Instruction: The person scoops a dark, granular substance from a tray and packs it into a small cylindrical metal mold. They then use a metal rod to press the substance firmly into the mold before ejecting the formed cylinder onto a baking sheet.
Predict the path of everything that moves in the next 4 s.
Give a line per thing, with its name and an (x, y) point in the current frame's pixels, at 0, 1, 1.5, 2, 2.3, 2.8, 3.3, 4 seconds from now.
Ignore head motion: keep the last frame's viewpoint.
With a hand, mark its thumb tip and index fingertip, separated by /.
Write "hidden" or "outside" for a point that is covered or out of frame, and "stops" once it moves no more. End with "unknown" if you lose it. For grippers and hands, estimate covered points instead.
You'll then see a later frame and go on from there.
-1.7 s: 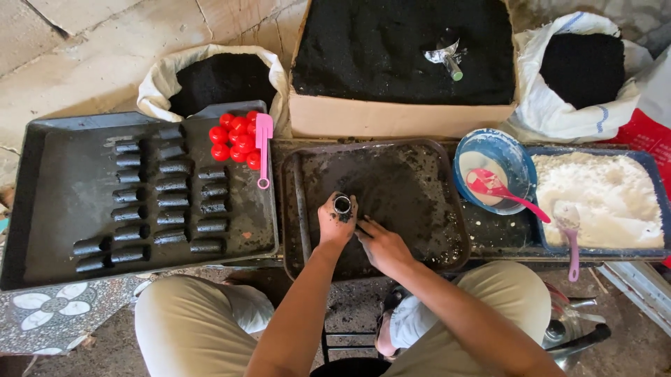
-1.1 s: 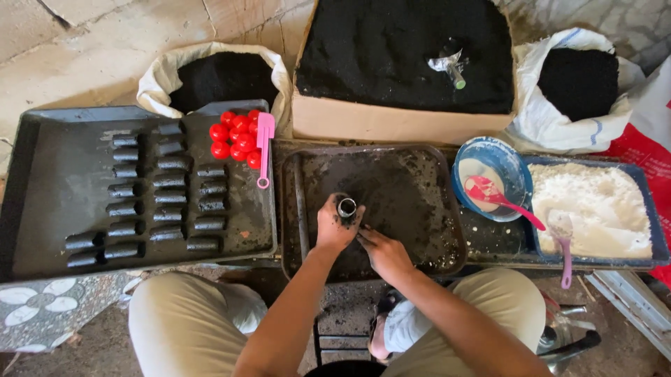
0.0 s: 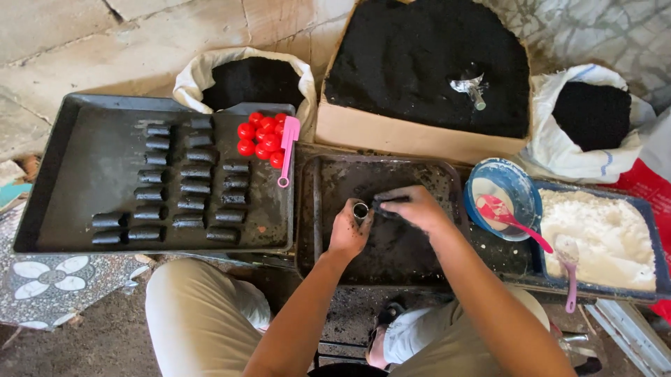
dark granular mixture: (386, 203) (367, 196) (381, 229) (381, 229) (380, 234) (374, 241) (379, 236) (373, 245)
right hand: (378, 204)/(381, 197) (368, 200)/(364, 189) (391, 186)/(388, 182) (370, 205)/(361, 188) (366, 242)/(361, 223) (363, 243)/(362, 238) (357, 235)/(355, 223) (352, 263)/(351, 261)

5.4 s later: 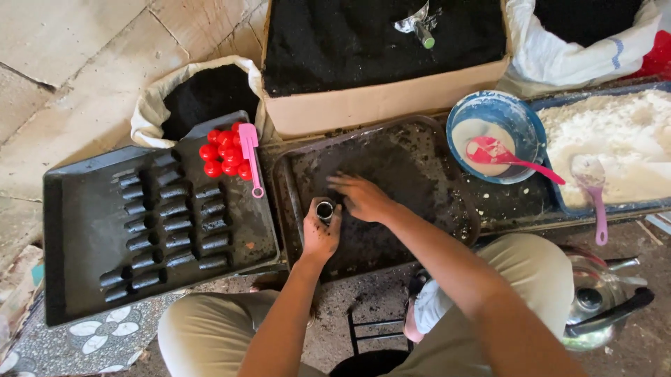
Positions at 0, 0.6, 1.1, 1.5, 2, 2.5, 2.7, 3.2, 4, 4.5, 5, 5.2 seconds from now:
dark granular mixture: (354, 228) (354, 228) (354, 228) (354, 228) (354, 228) (354, 228) (350, 216) (340, 229) (341, 229) (350, 229) (358, 225) (359, 226)
right hand: (345, 199)/(331, 188) (374, 178)/(366, 151) (358, 177)/(347, 158) (412, 167)/(425, 141) (400, 178)/(399, 160) (375, 182)/(367, 161) (371, 220)/(355, 208) (343, 273)/(353, 215) (323, 280)/(340, 221) (349, 262)/(366, 202) (362, 251)/(371, 190) (364, 261)/(365, 195)

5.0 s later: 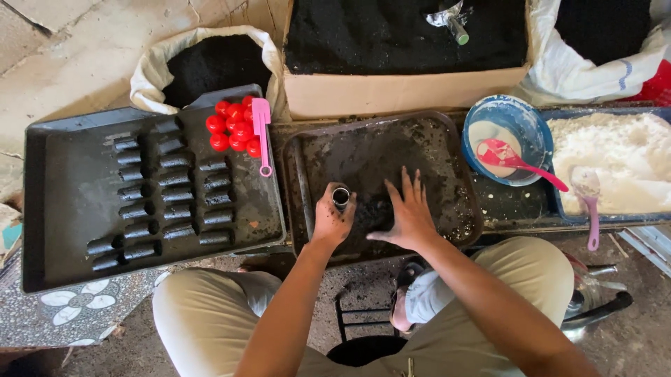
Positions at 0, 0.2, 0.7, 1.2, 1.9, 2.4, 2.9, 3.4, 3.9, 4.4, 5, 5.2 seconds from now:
dark granular mixture: (372, 215) (372, 216) (377, 214) (377, 214) (372, 214) (358, 218) (366, 218) (369, 218) (368, 224) stops
right hand: (372, 241)/(386, 182) (372, 251)/(379, 186) (382, 238)/(382, 180) (411, 206)/(399, 186) (382, 202)/(380, 173) (351, 219)/(351, 210) (379, 221)/(376, 201) (373, 225)/(371, 208) (382, 242)/(376, 214) (375, 243)/(366, 219) (376, 237)/(368, 226) (378, 238)/(368, 228)

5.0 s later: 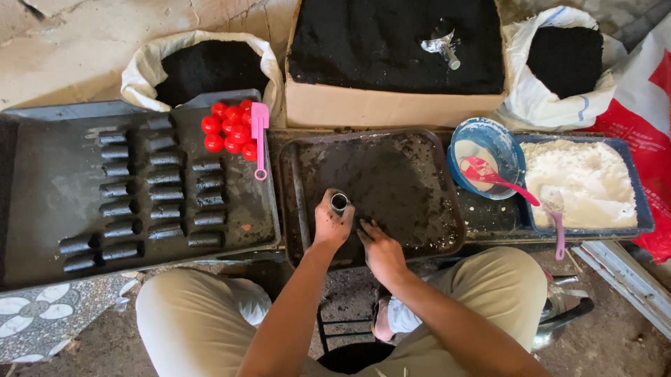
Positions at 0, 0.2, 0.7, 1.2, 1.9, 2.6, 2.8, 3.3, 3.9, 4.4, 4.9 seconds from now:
dark granular mixture: (356, 232) (359, 233) (370, 187) (344, 192) (340, 199) (341, 197) (340, 199) (341, 200) (341, 201) hidden hidden
right hand: (367, 243)/(359, 232) (369, 244)/(360, 234) (358, 192)/(360, 184) (339, 198)/(338, 192) (338, 199)/(340, 194) (345, 193)/(342, 188) (345, 195)/(343, 189) (340, 198)/(345, 190) (343, 202)/(344, 198) (345, 198)/(344, 196) (346, 197)/(347, 198)

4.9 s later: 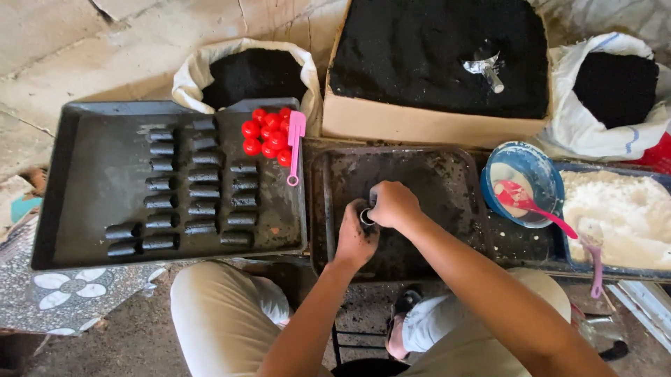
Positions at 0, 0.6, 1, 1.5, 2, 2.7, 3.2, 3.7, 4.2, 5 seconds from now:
left hand: (375, 227)/(365, 206) (379, 224)/(374, 214) (384, 220)/(376, 216) (383, 224)/(374, 220) (383, 223)/(377, 214) (384, 224)/(375, 217) (386, 228)/(376, 218) (387, 226)/(376, 219) (387, 220)/(377, 216) (350, 257)/(324, 248)
right hand: (375, 211)/(376, 212) (381, 213)/(379, 212) (386, 234)/(376, 227) (388, 234)/(379, 225) (386, 233)/(380, 223) (382, 232)/(376, 224) (386, 231)/(378, 222) (385, 236)/(383, 224) (382, 239)/(379, 221) (392, 229)/(389, 218)

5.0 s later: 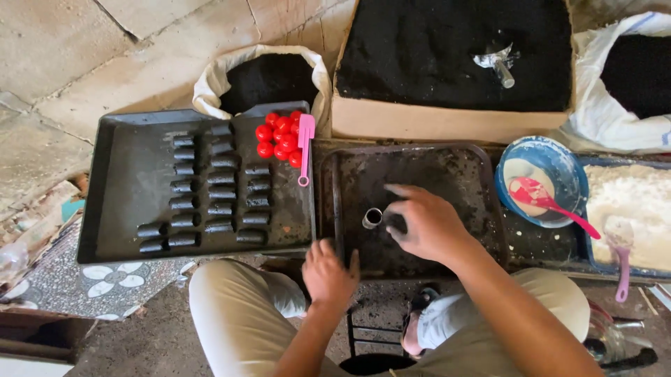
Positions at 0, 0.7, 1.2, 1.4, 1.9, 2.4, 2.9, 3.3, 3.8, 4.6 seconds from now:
dark metal rod: (338, 207) (338, 215) (345, 160) (344, 144) (446, 180) (427, 199) (405, 208) (401, 202) (396, 208) (408, 199)
left hand: (356, 256)/(331, 247) (357, 249)/(334, 260) (333, 212)/(331, 220) (376, 242)/(348, 212) (397, 211)/(380, 210) (385, 211)/(381, 218) (388, 220)/(381, 220) stops
right hand: (392, 230)/(390, 219) (368, 254)/(353, 223) (310, 152)/(326, 169) (320, 133)/(334, 158) (394, 160)/(412, 201) (380, 176)/(403, 215) (369, 186)/(388, 218) (366, 182)/(387, 214) (365, 184)/(383, 218) (369, 179)/(387, 212)

